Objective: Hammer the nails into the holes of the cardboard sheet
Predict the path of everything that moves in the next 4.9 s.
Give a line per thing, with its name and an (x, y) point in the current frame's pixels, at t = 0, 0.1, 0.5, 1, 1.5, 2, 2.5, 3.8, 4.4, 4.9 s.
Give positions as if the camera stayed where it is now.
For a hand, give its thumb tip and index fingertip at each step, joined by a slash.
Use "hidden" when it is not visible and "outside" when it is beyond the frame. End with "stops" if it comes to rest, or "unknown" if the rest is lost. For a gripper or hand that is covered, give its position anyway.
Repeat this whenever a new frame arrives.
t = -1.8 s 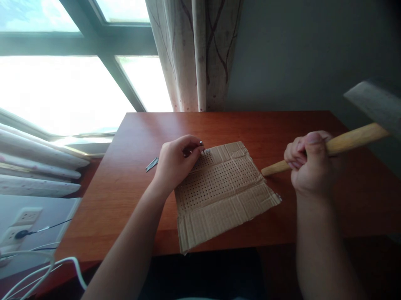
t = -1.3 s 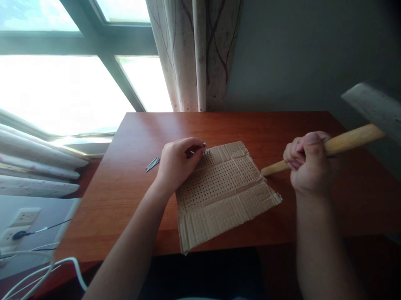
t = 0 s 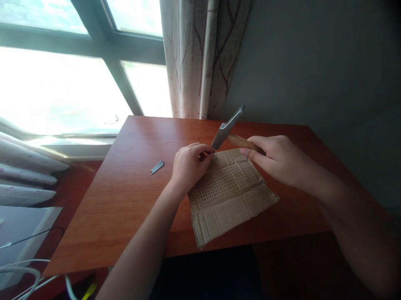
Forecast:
hammer with wooden handle: (238, 141) (236, 142) (235, 141) (239, 136) (233, 142) (233, 145) (232, 145) (238, 141) (229, 148) (229, 149)
left hand: (210, 155)/(214, 155) (210, 155)/(214, 155) (209, 155)/(212, 156) (210, 155)/(213, 155) (209, 156)/(213, 156) (209, 157)/(212, 157) (208, 158)/(211, 159) (207, 159)/(205, 160) stops
right hand: (242, 150)/(257, 161) (240, 151)/(254, 161) (237, 151)/(253, 159) (241, 146)/(259, 156) (238, 151)/(253, 161) (237, 154)/(251, 163) (237, 155)/(249, 164) (239, 151)/(250, 161) (233, 156)/(244, 165) (233, 157)/(244, 166)

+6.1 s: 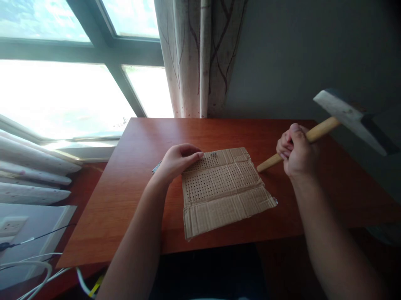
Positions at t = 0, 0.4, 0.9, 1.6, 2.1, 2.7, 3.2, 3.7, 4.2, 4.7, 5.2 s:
hammer with wooden handle: (320, 131) (321, 130) (325, 132) (324, 131) (327, 132) (330, 132) (330, 132) (327, 132) (328, 132) (306, 127) (238, 140)
steel nail: hidden hidden hidden (160, 166) (165, 159) (208, 149) (208, 150) stops
left hand: (204, 154)/(202, 156) (170, 149)/(168, 149) (162, 167)/(160, 170) (162, 168)/(160, 170) (167, 163)/(165, 161) (207, 151)/(207, 150) (208, 152)/(207, 151) (208, 152)/(207, 151) (208, 152)/(208, 152) stops
right hand: (292, 124)/(292, 143) (294, 123)/(295, 142) (299, 124)/(297, 144) (294, 125)/(297, 142) (299, 126)/(299, 143) (301, 127)/(300, 144) (302, 125)/(301, 144) (300, 124)/(299, 144) (301, 126)/(300, 144) (281, 123)/(282, 141) (237, 151)/(251, 158)

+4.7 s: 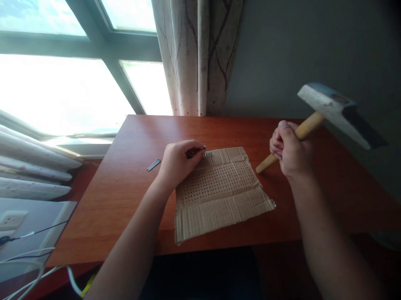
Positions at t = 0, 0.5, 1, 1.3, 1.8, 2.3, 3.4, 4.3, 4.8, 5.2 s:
hammer with wooden handle: (308, 127) (234, 139) (229, 134) (225, 138) (228, 136) (222, 145) (221, 147) (285, 125) (319, 129) (314, 123)
left hand: (202, 153)/(205, 153) (203, 153)/(206, 153) (203, 153)/(206, 153) (202, 153)/(206, 153) (203, 154)/(206, 153) (203, 155)/(205, 156) (202, 157)/(204, 146) (203, 156)/(203, 146) (202, 155)/(203, 147) (204, 153)/(201, 144)
right hand: (280, 122)/(281, 141) (233, 151)/(248, 159) (228, 146)/(249, 155) (230, 148)/(246, 157) (229, 147)/(245, 156) (227, 154)/(241, 163) (226, 156)/(238, 164) (264, 124)/(271, 134) (297, 119)/(290, 138) (292, 116)/(290, 140)

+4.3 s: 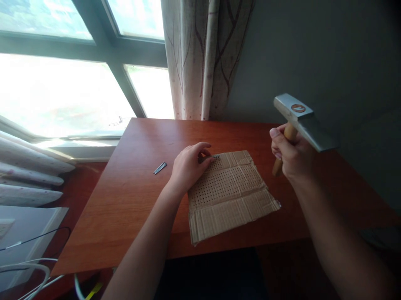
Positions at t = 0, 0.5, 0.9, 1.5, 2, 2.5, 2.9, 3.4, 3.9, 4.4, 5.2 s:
hammer with wooden handle: (291, 131) (321, 135) (316, 130) (312, 134) (315, 134) (317, 134) (317, 135) (318, 136) (319, 136) (317, 136) (293, 135)
steel nail: hidden hidden hidden hidden (161, 169) (165, 172) (172, 161) (210, 153) stops
left hand: (211, 160)/(211, 149) (210, 158)/(211, 151) (213, 156)/(210, 147) (163, 168)/(162, 169) (164, 168)/(162, 170) (164, 173)/(164, 172) (172, 162)/(168, 160) (210, 153)/(208, 153) (209, 155)/(208, 154) stops
right hand: (271, 130)/(277, 139) (302, 126)/(295, 143) (297, 124)/(294, 145) (294, 127)/(289, 149) (299, 128)/(289, 151) (305, 128)/(290, 151) (300, 128)/(292, 151) (306, 129)/(292, 153) (302, 128)/(293, 151) (301, 128)/(291, 152) (275, 131)/(275, 149)

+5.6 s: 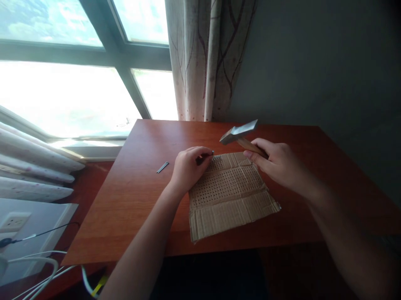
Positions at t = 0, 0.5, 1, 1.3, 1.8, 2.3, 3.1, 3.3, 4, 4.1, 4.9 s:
hammer with wooden handle: (246, 144) (232, 144) (237, 140) (234, 145) (233, 148) (230, 149) (231, 147) (229, 149) (227, 152) (229, 152) (303, 132)
right hand: (245, 153)/(257, 160) (233, 153)/(248, 161) (237, 151)/(253, 160) (235, 154)/(250, 162) (234, 156)/(246, 164) (232, 158)/(243, 165) (233, 156)/(244, 163) (232, 157)/(244, 164) (229, 159)/(239, 166) (229, 159)/(239, 166) (278, 124)/(278, 143)

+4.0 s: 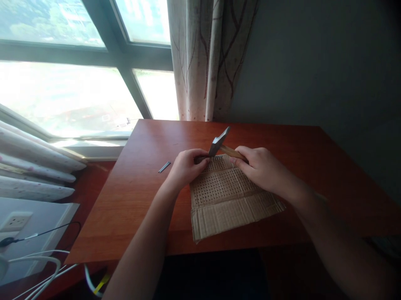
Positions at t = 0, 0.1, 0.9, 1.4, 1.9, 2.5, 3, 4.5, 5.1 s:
hammer with wooden handle: (229, 152) (231, 151) (306, 132) (308, 139) (300, 148) (311, 148) (303, 151) (321, 155) (322, 154)
steel nail: hidden hidden hidden hidden hidden (166, 166) (174, 168) (211, 153) (211, 154)
left hand: (209, 161)/(212, 158) (209, 161)/(212, 158) (210, 160)/(212, 159) (207, 156)/(209, 155) (167, 162)/(167, 159) (167, 166)/(166, 168) (173, 169)/(171, 170) (212, 155)/(210, 153) (213, 156)/(210, 154)
right hand: (231, 159)/(242, 166) (231, 159)/(241, 166) (281, 124)/(281, 143) (282, 134)/(285, 151) (277, 140)/(281, 155) (287, 140)/(288, 158) (279, 142)/(281, 159) (290, 145)/(291, 162) (290, 144)/(292, 163)

